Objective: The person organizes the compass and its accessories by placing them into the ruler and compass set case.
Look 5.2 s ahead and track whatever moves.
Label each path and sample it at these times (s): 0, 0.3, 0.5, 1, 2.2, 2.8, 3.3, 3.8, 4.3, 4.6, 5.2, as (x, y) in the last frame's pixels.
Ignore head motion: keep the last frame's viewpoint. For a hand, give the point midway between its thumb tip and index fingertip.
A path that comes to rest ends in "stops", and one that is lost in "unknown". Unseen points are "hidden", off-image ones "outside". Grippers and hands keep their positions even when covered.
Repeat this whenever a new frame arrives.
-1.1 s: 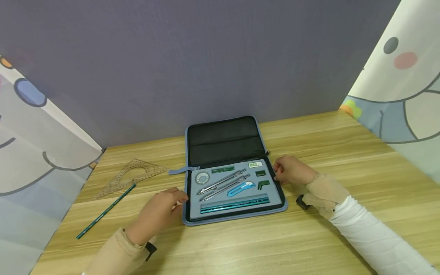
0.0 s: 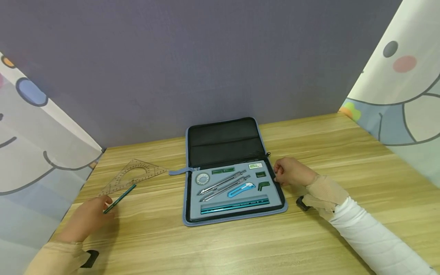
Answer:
green pencil: (107, 210) (107, 211) (107, 212) (116, 210) (171, 203) (196, 203) (216, 201) (229, 201) (234, 200) stops
left hand: (106, 213) (100, 219) (99, 219) (107, 219) (159, 212) (187, 209) (207, 207) (221, 205) (228, 205) stops

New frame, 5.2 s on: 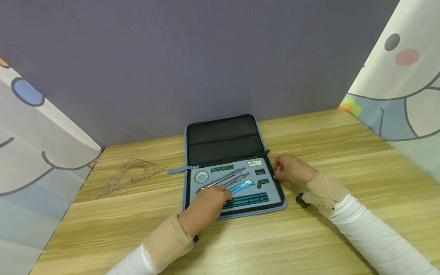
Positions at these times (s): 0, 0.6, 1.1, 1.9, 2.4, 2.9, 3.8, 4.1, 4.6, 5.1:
left hand: (227, 203) (225, 204) (222, 201) (167, 181) (129, 172) (121, 172) (120, 170) stops

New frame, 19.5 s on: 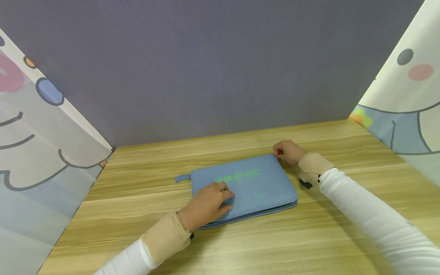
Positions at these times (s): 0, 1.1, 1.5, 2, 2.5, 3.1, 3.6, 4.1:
right hand: (281, 158) (289, 167) (294, 175) (301, 190) (306, 201) (306, 210) (296, 217) (277, 223)

